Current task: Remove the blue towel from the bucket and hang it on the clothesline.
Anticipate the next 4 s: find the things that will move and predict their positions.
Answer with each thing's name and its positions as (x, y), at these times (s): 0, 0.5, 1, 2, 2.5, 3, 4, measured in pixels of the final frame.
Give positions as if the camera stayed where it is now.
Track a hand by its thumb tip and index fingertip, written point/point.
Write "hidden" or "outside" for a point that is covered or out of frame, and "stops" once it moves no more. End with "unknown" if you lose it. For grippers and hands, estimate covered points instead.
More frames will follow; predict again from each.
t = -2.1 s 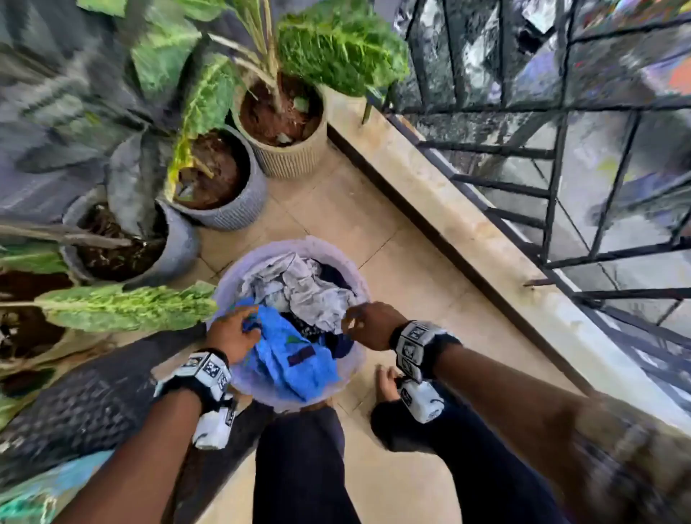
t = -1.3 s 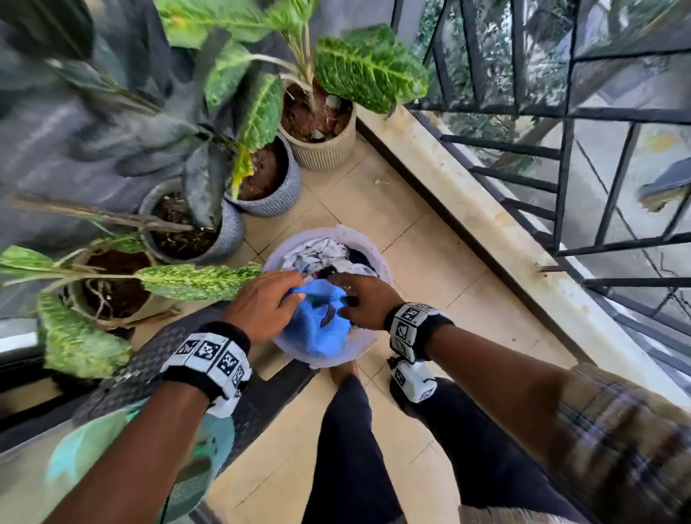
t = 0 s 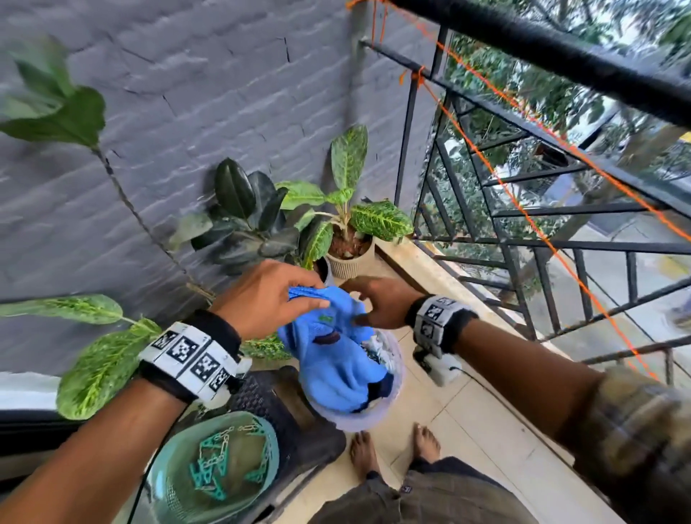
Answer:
blue cloth garment: (333, 351) (324, 305) (344, 280) (428, 340) (527, 398) (680, 392) (632, 465)
left hand: (329, 298)/(315, 297) (289, 275)/(262, 266) (287, 255)/(290, 257) (405, 296)/(396, 302) (518, 395)/(494, 316) (662, 447)/(612, 416) (467, 435)/(481, 392)
right hand: (352, 321)/(343, 295) (369, 230)/(366, 238) (405, 243)/(422, 236) (484, 321)/(472, 285) (602, 374)/(534, 338) outside outside

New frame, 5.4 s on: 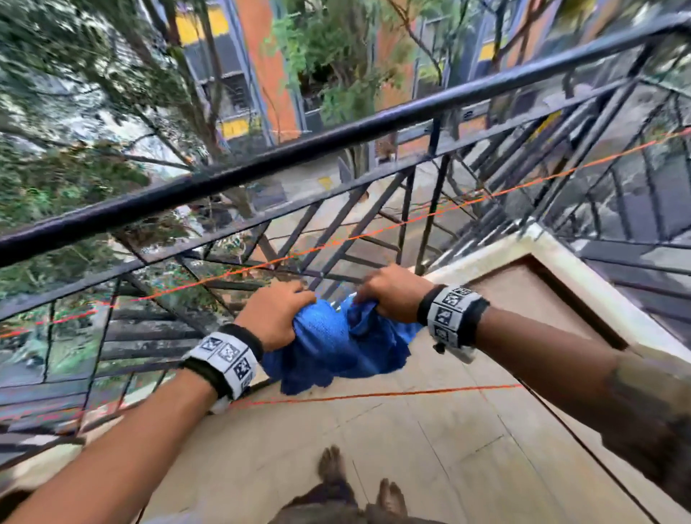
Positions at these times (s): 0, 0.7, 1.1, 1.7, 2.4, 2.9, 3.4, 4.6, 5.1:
blue cloth garment: (340, 346) (327, 298) (361, 280) (376, 287) (388, 282) (424, 240) (350, 260) (384, 256) (403, 254)
left hand: (293, 326)/(311, 310) (308, 317)/(308, 271) (338, 315)/(342, 304) (353, 288)/(341, 279) (328, 290)/(331, 282) (346, 263)/(349, 258) (262, 270)/(268, 255) (307, 271)/(308, 258) (344, 277)/(344, 278)
right hand: (376, 306)/(356, 306) (343, 268)/(336, 272) (350, 246)/(342, 249) (433, 277)/(436, 264) (454, 283)/(452, 276) (483, 179)/(498, 185) (328, 189)/(330, 187) (465, 257)/(474, 249) (502, 201)/(502, 214)

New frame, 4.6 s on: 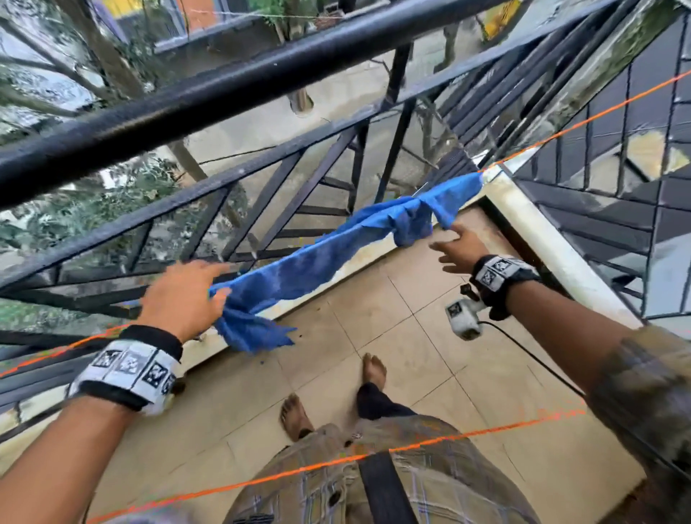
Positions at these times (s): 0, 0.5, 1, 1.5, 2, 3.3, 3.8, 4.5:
blue cloth garment: (329, 257) (354, 252) (356, 274) (347, 282) (381, 250) (393, 273) (358, 286) (338, 267)
left hand: (222, 293)/(223, 269) (277, 289)/(278, 287) (288, 295)/(284, 294) (286, 303)/(286, 297) (288, 310)/(289, 301) (296, 323)/(290, 304) (294, 313)/(285, 296) (215, 286)/(200, 298)
right hand: (429, 245)/(439, 231) (480, 176)/(477, 189) (456, 203)/(458, 206) (435, 250)/(438, 257) (484, 141)/(477, 124) (515, 138)/(526, 152) (464, 170)/(471, 175) (444, 196)/(448, 201)

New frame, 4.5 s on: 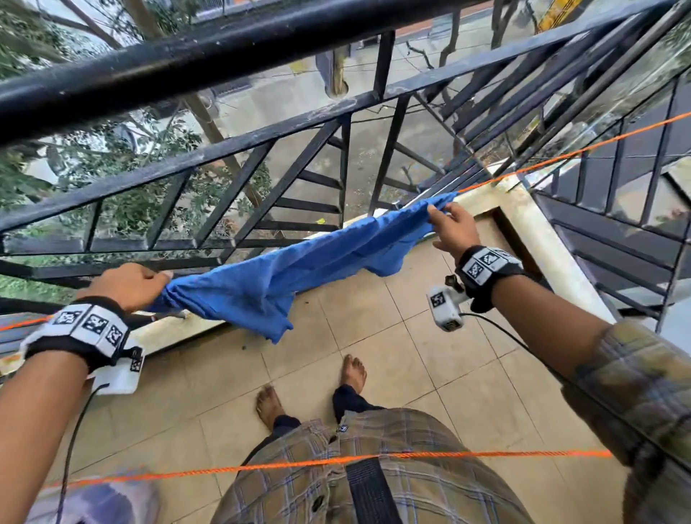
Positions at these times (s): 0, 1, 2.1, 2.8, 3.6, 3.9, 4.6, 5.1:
blue cloth garment: (302, 270) (316, 279) (293, 270) (234, 287) outside outside outside outside
left hand: (170, 275)/(156, 284) (102, 327)/(98, 320) (150, 300)/(143, 273) (29, 331)/(28, 317) outside outside outside outside
right hand: (428, 207)/(432, 213) (511, 143)/(513, 145) (434, 213)/(424, 206) (364, 237)/(356, 232) (142, 313)/(130, 308) (46, 351)/(22, 349) outside outside

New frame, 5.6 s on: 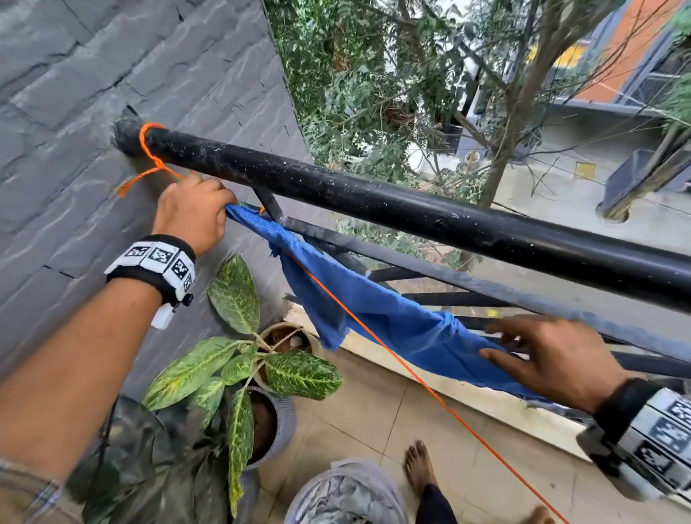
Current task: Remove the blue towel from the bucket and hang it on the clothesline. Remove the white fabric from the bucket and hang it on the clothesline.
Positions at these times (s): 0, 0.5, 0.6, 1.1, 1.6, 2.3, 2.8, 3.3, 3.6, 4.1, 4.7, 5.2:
blue cloth garment: (373, 313) (390, 324) (390, 325) (381, 318) (364, 304) (368, 312) (386, 324) (383, 318) (386, 318) (409, 325) stops
left hand: (214, 214)/(224, 205) (288, 255)/(297, 237) (290, 264)/(297, 242) (255, 262)/(248, 222) (254, 245)/(237, 205) (258, 258)/(257, 216) (255, 270)/(249, 221) (260, 266)/(256, 223) (282, 268)/(276, 228) (375, 332)/(383, 303) outside outside
right hand: (487, 354)/(494, 341) (555, 401)/(555, 385) (557, 401)/(561, 388) (551, 381)/(546, 380) (527, 356)/(529, 351) (556, 389)/(567, 385) (645, 452)/(650, 446) (664, 453)/(673, 450) (656, 436)/(654, 430) (669, 401)/(668, 394) outside outside

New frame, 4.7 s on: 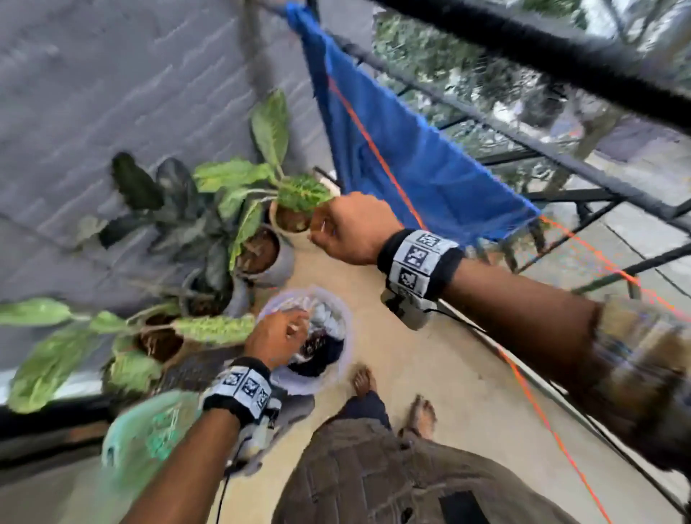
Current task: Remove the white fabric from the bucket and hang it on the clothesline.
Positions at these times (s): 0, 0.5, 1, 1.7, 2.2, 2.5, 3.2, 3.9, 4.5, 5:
white fabric: (316, 317) (316, 317) (316, 317) (293, 321) (277, 321) (275, 327) (247, 331) (241, 319) (247, 334) (241, 310)
left hand: (304, 326)/(309, 323) (269, 410)/(276, 405) (264, 381)/(269, 378) (280, 355)/(282, 348) (269, 350)/(278, 332) (252, 327)/(259, 326) (175, 319)/(164, 312) (151, 320)/(142, 316) (219, 310)/(221, 311) (135, 285)/(151, 286)
right hand: (312, 235)/(321, 231) (282, 379)/(288, 379) (301, 350)/(303, 350) (301, 329)/(311, 331) (268, 338)/(264, 346) (294, 322)/(287, 312) (292, 316)/(294, 308) (287, 274)/(273, 277) (219, 307)/(223, 288) (294, 295)/(311, 298)

